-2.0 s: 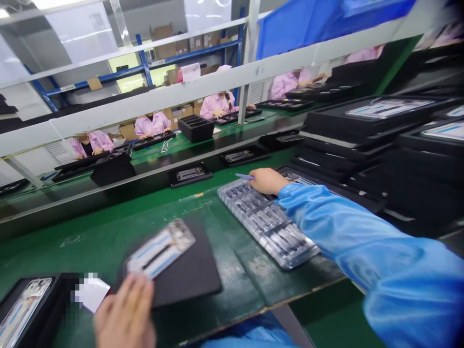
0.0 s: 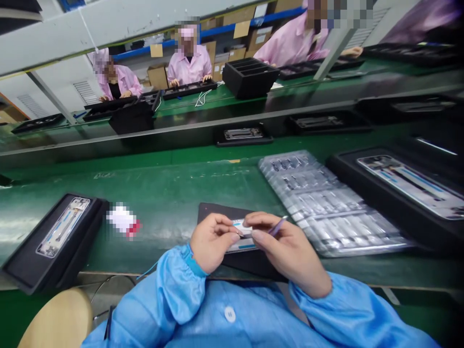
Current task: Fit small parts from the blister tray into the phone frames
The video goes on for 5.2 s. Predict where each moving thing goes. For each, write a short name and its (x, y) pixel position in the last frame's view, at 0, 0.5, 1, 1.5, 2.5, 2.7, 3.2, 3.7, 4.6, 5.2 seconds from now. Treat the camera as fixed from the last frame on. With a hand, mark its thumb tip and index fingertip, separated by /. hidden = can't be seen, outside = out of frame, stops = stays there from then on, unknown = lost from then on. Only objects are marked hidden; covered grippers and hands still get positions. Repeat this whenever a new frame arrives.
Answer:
purple pry tool: (277, 227) (259, 266) (276, 252) (251, 255) (243, 255) (280, 235) (283, 245) (279, 243) (251, 281) (209, 159)
black tray with phone frame: (239, 240) (239, 240) (249, 246) (241, 250) (239, 246) (243, 247) (243, 245) (242, 243) (231, 237) (198, 149)
small thin black cable: (245, 230) (246, 245) (264, 235) hidden hidden (249, 238) (249, 238) (249, 238) hidden hidden
left hand: (241, 234)/(232, 225) (240, 250)/(244, 243) (235, 261)/(235, 235) (226, 262)/(232, 243) (226, 261)/(230, 245) (226, 261)/(230, 244) (225, 260)/(229, 244) (225, 261)/(229, 245) (210, 255)/(205, 237) (74, 257)/(65, 255)
right hand: (251, 233)/(247, 217) (258, 250)/(245, 246) (275, 240)/(266, 235) (256, 244)/(249, 241) (256, 250)/(243, 239) (272, 235)/(259, 227) (259, 239)/(258, 240) (258, 236)/(256, 240) (254, 281)/(243, 254) (212, 156)/(214, 157)

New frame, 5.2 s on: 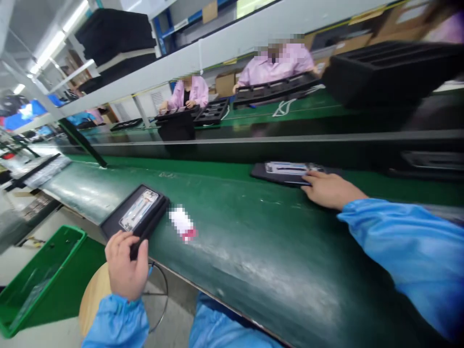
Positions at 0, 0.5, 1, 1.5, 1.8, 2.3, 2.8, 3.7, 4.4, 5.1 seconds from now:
purple pry tool: (296, 184) (321, 183) outside outside outside outside outside outside outside (367, 328)
black tray with phone frame: (291, 172) (364, 153) stops
black tray with phone frame: (136, 213) (141, 208) (242, 236) (376, 336) (384, 339) (384, 339) (375, 332) (375, 332) (379, 343) (370, 340)
left hand: (147, 240)/(142, 235) (145, 220)/(142, 222) (256, 291)/(278, 300) outside outside (339, 335)/(343, 342) (366, 316)/(371, 307) outside (321, 329)/(339, 308) (316, 326)/(332, 306)
right hand: (303, 182)/(304, 183) (323, 180)/(318, 175) outside outside outside outside unknown

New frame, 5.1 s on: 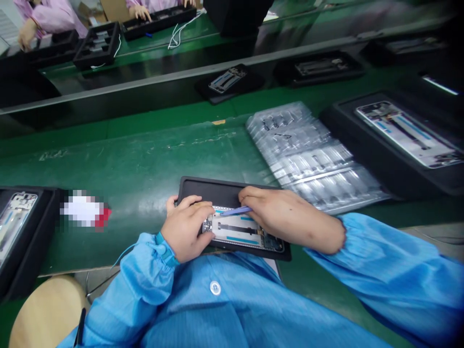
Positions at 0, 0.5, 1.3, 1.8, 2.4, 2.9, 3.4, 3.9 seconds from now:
purple pry tool: (233, 212) (240, 214) (235, 216) (252, 222) (245, 222) (302, 226) (290, 218) (288, 220)
right hand: (250, 208)/(246, 210) (251, 209)/(245, 209) (249, 211)/(245, 210) (259, 218)/(249, 213) (257, 222)/(246, 213) (272, 218)/(265, 216) (261, 212)/(257, 215) (261, 213)/(258, 216)

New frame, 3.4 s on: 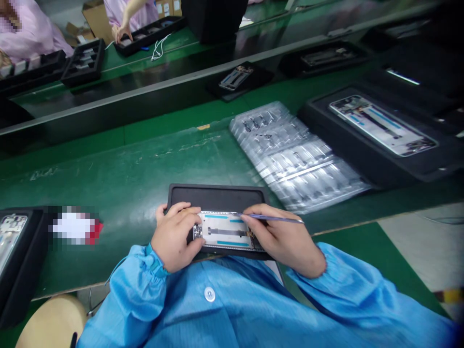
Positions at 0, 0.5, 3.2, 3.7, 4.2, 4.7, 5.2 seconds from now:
purple pry tool: (272, 218) (270, 220) (282, 110) (271, 115) (231, 193) (240, 250) (267, 273)
black tray with phone frame: (10, 247) (10, 247) hidden (232, 222) (225, 220) stops
small thin black cable: hidden hidden hidden hidden (211, 206) (208, 228) (235, 232)
right hand: (245, 214)/(243, 217) (245, 215)/(243, 218) (282, 121)/(285, 120) (267, 124)/(275, 130) (214, 204)/(221, 212) (224, 236)/(208, 221) (249, 243)/(239, 245)

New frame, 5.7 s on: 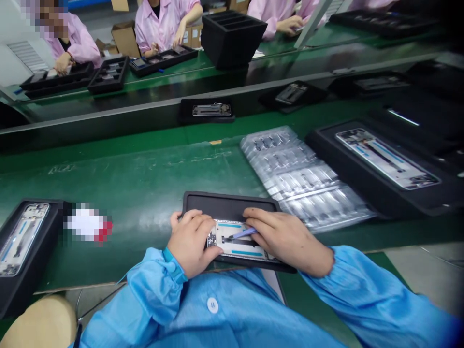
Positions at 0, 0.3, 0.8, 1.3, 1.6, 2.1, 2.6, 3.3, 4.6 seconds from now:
purple pry tool: (241, 234) (242, 234) (244, 232) (243, 235) (244, 239) (312, 219) (288, 222) (296, 224) (267, 289)
left hand: (220, 249)/(217, 224) (221, 248)/(217, 224) (222, 249)/(217, 225) (222, 249)/(217, 226) (221, 248)/(217, 226) (220, 248)/(216, 227) (221, 248)/(216, 226) (220, 246)/(215, 226) (184, 226)/(188, 220)
right hand: (253, 226)/(246, 223) (252, 227)/(245, 224) (255, 226)/(247, 223) (257, 229)/(247, 224) (258, 234)/(246, 225) (285, 218)/(274, 213) (262, 219)/(261, 224) (266, 221)/(264, 224) (273, 281)/(261, 255)

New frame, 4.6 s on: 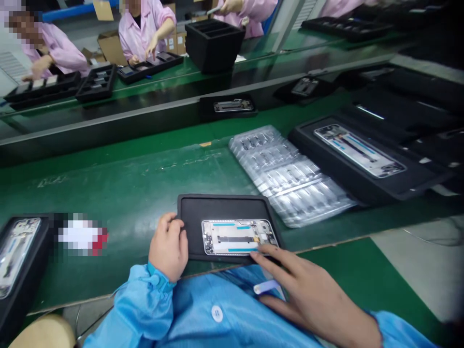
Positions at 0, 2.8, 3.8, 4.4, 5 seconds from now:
purple pry tool: (265, 286) (266, 119) (215, 256) (240, 270) (262, 246)
black tray with phone frame: (232, 232) (202, 118) stops
black tray with phone frame: (16, 259) (232, 222) (228, 232) (228, 232) (231, 226)
small thin black cable: hidden hidden (218, 234) (227, 257) (252, 222)
left hand: (181, 230)/(184, 223) (212, 245)/(218, 247) (216, 234)/(207, 226) (223, 259)/(224, 254) (231, 247)/(220, 215)
right hand: (270, 278)/(257, 253) (268, 123)/(274, 122) (228, 240)/(230, 241) (237, 257)/(225, 257) (265, 232)/(252, 229)

